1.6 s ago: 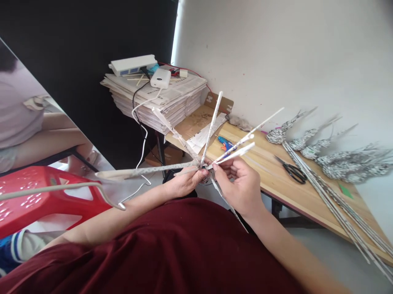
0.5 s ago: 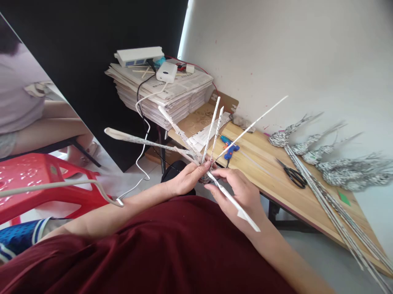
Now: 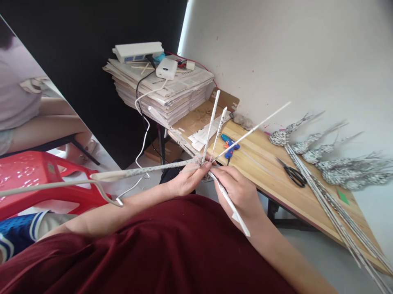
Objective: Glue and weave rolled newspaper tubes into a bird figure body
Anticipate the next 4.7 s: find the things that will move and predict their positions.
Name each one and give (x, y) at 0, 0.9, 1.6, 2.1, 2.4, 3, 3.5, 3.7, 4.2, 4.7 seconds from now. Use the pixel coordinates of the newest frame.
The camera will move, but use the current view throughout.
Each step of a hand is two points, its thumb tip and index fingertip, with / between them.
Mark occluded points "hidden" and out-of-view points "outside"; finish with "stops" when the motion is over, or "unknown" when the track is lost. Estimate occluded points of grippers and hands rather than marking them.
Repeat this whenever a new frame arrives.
woven newspaper bird body with tube spokes: (206, 166) (204, 165) (205, 164) (210, 171) (210, 172) (210, 172) (210, 172) (212, 173) (211, 177) (219, 170)
left hand: (211, 162)/(215, 168) (210, 163)/(213, 166) (214, 167)/(213, 169) (218, 179)/(210, 188) (222, 180)/(220, 184) (219, 176)/(220, 176) (219, 180)/(222, 176) (221, 184)/(219, 184) (221, 185)/(214, 190) (228, 179)/(221, 183)
right hand: (218, 178)/(208, 168) (213, 182)/(207, 181) (204, 196)/(199, 194) (217, 181)/(215, 177) (224, 181)/(220, 180) (220, 171)/(218, 175) (220, 176)/(216, 179) (216, 174)/(217, 177) (212, 168)/(208, 165) (226, 164)/(225, 160)

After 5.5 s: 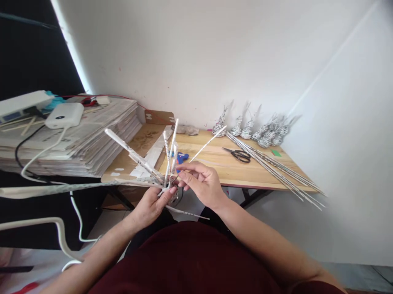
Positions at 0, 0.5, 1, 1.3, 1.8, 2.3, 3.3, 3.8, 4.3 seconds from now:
woven newspaper bird body with tube spokes: (169, 185) (130, 179) (92, 179) (81, 180) (112, 187) (141, 194) (164, 200) stops
blue hot glue gun: (181, 158) (181, 158) (180, 154) (156, 157) (164, 169) (189, 182) (206, 191) (214, 196) hidden
left hand: (174, 188)/(176, 192) (136, 173)/(147, 175) (95, 178)/(111, 175) (85, 180)/(101, 175) (119, 189)/(128, 187) (150, 201)/(158, 193) (175, 209)/(180, 198) (174, 209)/(178, 198) (173, 206)/(177, 199)
right hand: (178, 175)/(175, 169) (184, 164)/(188, 171) (176, 163)/(181, 165) (147, 171)/(151, 167) (154, 180)/(159, 183) (178, 195)/(183, 199) unknown

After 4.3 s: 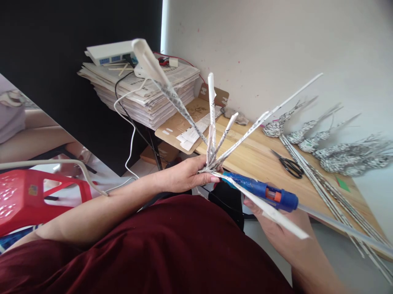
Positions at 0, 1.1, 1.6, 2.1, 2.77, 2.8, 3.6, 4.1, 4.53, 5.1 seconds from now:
woven newspaper bird body with tube spokes: (211, 169) (206, 166) (193, 159) (189, 160) (192, 162) (192, 162) (194, 166) (196, 168) (196, 165) (200, 165)
blue hot glue gun: hidden (268, 186) (233, 153) (222, 144) (206, 132) stops
left hand: (220, 179)/(222, 176) (215, 171)/(217, 172) (201, 161)/(205, 165) (198, 162)/(199, 163) (205, 170)/(202, 168) (205, 170)/(203, 168) (204, 175)/(203, 170) (208, 181)/(208, 160) (208, 179)/(207, 160) (212, 175)/(210, 159)

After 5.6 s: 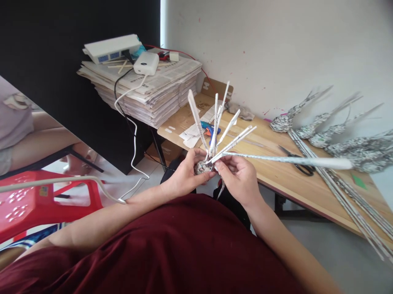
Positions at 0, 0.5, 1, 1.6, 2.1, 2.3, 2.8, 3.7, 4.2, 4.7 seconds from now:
woven newspaper bird body with tube spokes: (205, 166) (208, 168) (207, 167) (209, 173) (209, 174) (207, 176) (195, 162) (169, 152) (177, 156) (178, 157)
blue hot glue gun: (211, 129) (211, 129) (211, 129) (211, 129) (211, 129) (211, 129) (211, 129) (225, 130) (219, 147) (217, 157)
left hand: (216, 173)/(206, 158) (216, 176)/(209, 164) (217, 175)/(208, 163) (212, 167)/(202, 168) (214, 176)/(209, 170) (212, 175)/(207, 171) (198, 162)/(192, 159) (173, 152)/(167, 148) (181, 157)/(174, 151) (184, 160)/(176, 152)
right hand: (215, 162)/(215, 162) (217, 163)/(218, 167) (219, 166)/(218, 169) (221, 159)/(222, 164) (218, 159)/(219, 165) (217, 158)/(219, 164) (221, 141)/(221, 147) (226, 140)/(223, 139) (224, 161)/(216, 163) (216, 170)/(213, 170)

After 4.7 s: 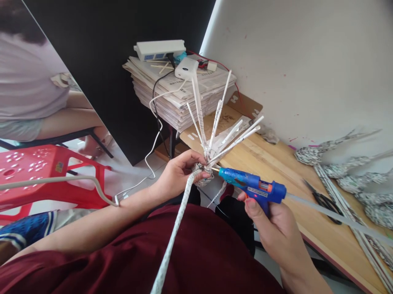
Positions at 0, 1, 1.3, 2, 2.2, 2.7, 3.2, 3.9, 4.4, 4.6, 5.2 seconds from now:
woven newspaper bird body with tube spokes: (204, 171) (203, 171) (199, 169) (198, 170) (201, 171) (207, 177) (212, 184) (212, 190) (212, 191) (214, 190) (215, 192)
blue hot glue gun: (256, 188) (257, 197) (262, 166) (248, 162) stops
left hand: (211, 178)/(203, 166) (209, 176)/(202, 165) (203, 170)/(197, 160) (202, 170)/(197, 161) (204, 172)/(199, 163) (213, 181)/(206, 169) (219, 194)/(212, 179) (216, 185)/(213, 181) (216, 188)/(215, 179) (217, 190)/(217, 182) (219, 193)/(217, 185)
right hand: (246, 199)/(239, 196) (244, 204)/(244, 197) (258, 168)/(254, 175) (244, 173)/(248, 169) (244, 178)/(252, 167) (243, 177)/(242, 172) (221, 179)/(220, 179) (219, 188)/(219, 182) (218, 186)/(222, 185) stops

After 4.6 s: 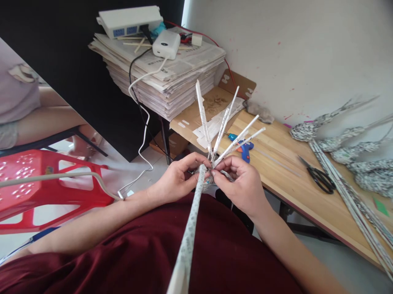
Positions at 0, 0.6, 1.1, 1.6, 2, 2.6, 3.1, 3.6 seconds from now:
woven newspaper bird body with tube spokes: (208, 176) (209, 178) (202, 196) (204, 201) (206, 202) (207, 203) (210, 204) (210, 205)
left hand: (211, 176)/(210, 168) (212, 179)/(210, 171) (201, 186)/(200, 187) (206, 195)/(206, 192) (207, 196)/(208, 194) (207, 197)/(209, 196) (207, 197)/(206, 196) (209, 198)/(207, 192)
right hand: (211, 172)/(217, 171) (213, 174)/(216, 173) (208, 187)/(209, 188) (213, 191)/(213, 193) (215, 192)/(215, 194) (215, 194)/(215, 196) (218, 194)/(216, 196) (218, 199)/(220, 204)

